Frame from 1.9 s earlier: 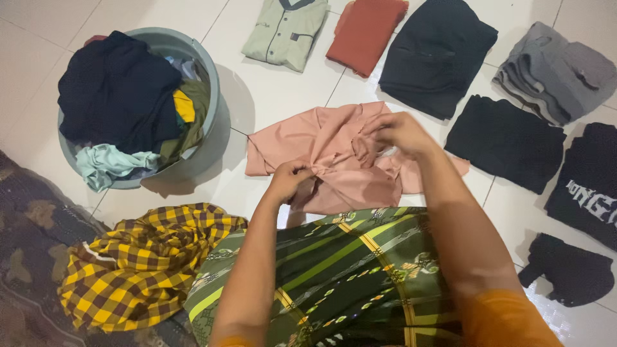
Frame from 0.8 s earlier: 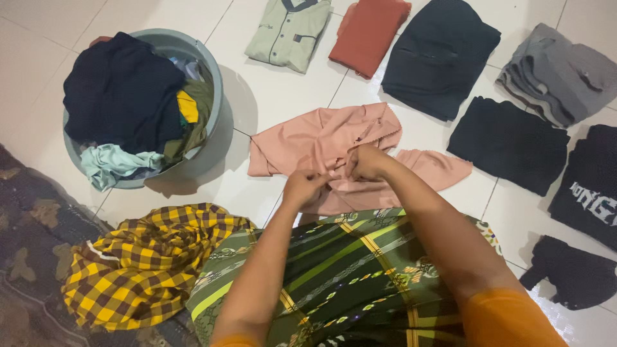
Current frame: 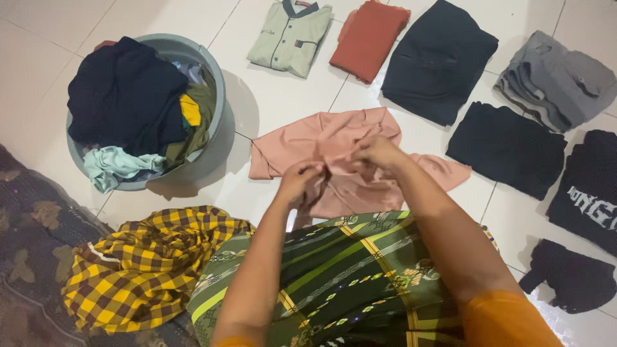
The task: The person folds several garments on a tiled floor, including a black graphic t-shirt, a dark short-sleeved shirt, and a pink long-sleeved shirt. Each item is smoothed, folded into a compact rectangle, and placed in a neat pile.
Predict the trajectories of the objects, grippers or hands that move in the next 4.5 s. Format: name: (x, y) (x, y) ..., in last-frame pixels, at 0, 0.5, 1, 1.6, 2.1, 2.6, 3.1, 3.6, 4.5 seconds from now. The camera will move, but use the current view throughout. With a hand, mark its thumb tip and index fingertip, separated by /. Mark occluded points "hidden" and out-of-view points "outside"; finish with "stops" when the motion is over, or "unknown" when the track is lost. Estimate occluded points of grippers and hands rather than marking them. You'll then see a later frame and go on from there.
pink cloth: (342, 159) (350, 158) (326, 182) (360, 162) (364, 158) (369, 161) (365, 160) (318, 139) (299, 152)
left hand: (319, 168)/(319, 165) (224, 149)/(224, 139) (126, 185)/(111, 169) (288, 172)/(286, 161) (281, 164)/(275, 159) (258, 157)/(257, 155) (252, 159)/(248, 150) (106, 175)/(85, 178) (130, 170)/(124, 157)
right hand: (353, 158)/(353, 159) (481, 92)/(481, 92) (563, 83)/(568, 86) (468, 74)/(474, 74) (488, 70)/(495, 69) (522, 67)/(527, 70) (505, 72)/(529, 60) (562, 73)/(578, 67) (485, 85)/(481, 78)

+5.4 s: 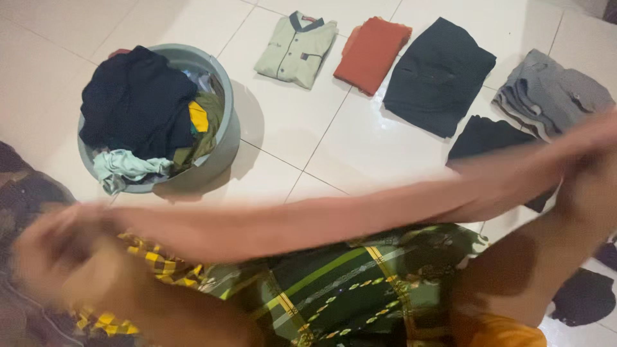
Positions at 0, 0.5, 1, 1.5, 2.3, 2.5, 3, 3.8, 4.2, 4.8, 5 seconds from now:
pink cloth: (323, 217) (324, 120) (331, 169) (333, 171) (331, 165) (331, 164) (331, 165) (302, 172) (303, 171) (325, 175) (323, 174)
left hand: (128, 201)/(117, 202) (134, 168)/(129, 172) (216, 221)/(214, 220) (232, 210)/(229, 209) (258, 197)/(239, 198) (262, 200)/(248, 202) (262, 202)/(252, 209) (254, 196)/(244, 193) (258, 198)/(248, 190) (280, 205)/(270, 189) (279, 205)/(268, 188)
right hand: (564, 116)/(562, 108) (530, 90)/(538, 89) (465, 166)/(459, 163) (444, 166)/(443, 167) (409, 158)/(423, 150) (401, 172)/(417, 170) (403, 165)/(404, 159) (345, 174)/(350, 151) (366, 176)/(360, 157) (349, 181)/(338, 157) (339, 188)/(326, 166)

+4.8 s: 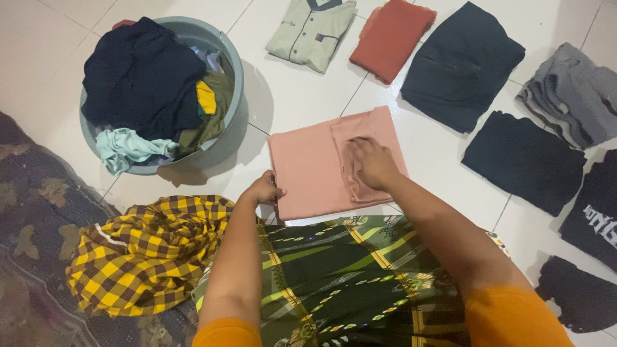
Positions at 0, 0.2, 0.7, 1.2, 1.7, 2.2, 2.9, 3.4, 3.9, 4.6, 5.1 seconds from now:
pink cloth: (335, 164) (333, 163) (336, 166) (337, 165) (335, 164) (336, 166) (336, 161) (334, 161) (334, 163) (354, 161) (325, 164)
left hand: (286, 192)/(276, 175) (285, 192)/(275, 173) (286, 193)/(276, 175) (286, 190)/(273, 175) (285, 191)/(271, 173) (284, 188)/(271, 174) (281, 187)/(271, 173) (280, 185)/(266, 166) (275, 186)/(270, 158) (297, 184)/(297, 167) (293, 176)/(290, 163)
right hand: (360, 172)/(350, 146) (350, 179)/(337, 155) (358, 154)/(352, 134) (349, 156)/(348, 133) (331, 174)/(339, 143) (374, 158)/(389, 136) (385, 165)/(390, 145) (363, 186)/(347, 176) (384, 165)/(402, 147) (400, 145)/(398, 124) (321, 179)/(318, 147)

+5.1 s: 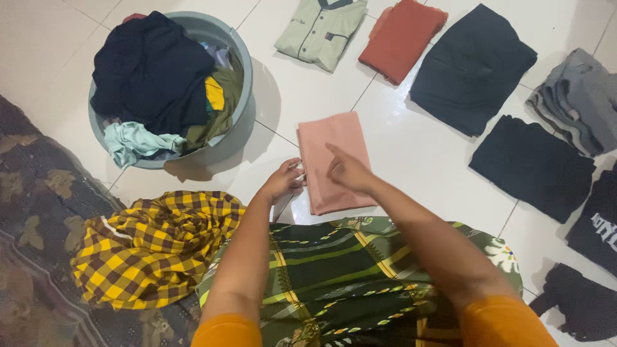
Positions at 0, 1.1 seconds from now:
pink cloth: (335, 162) (330, 177)
left hand: (301, 173)/(298, 161) (283, 165)/(280, 143)
right hand: (330, 177)/(327, 145) (334, 188)/(329, 177)

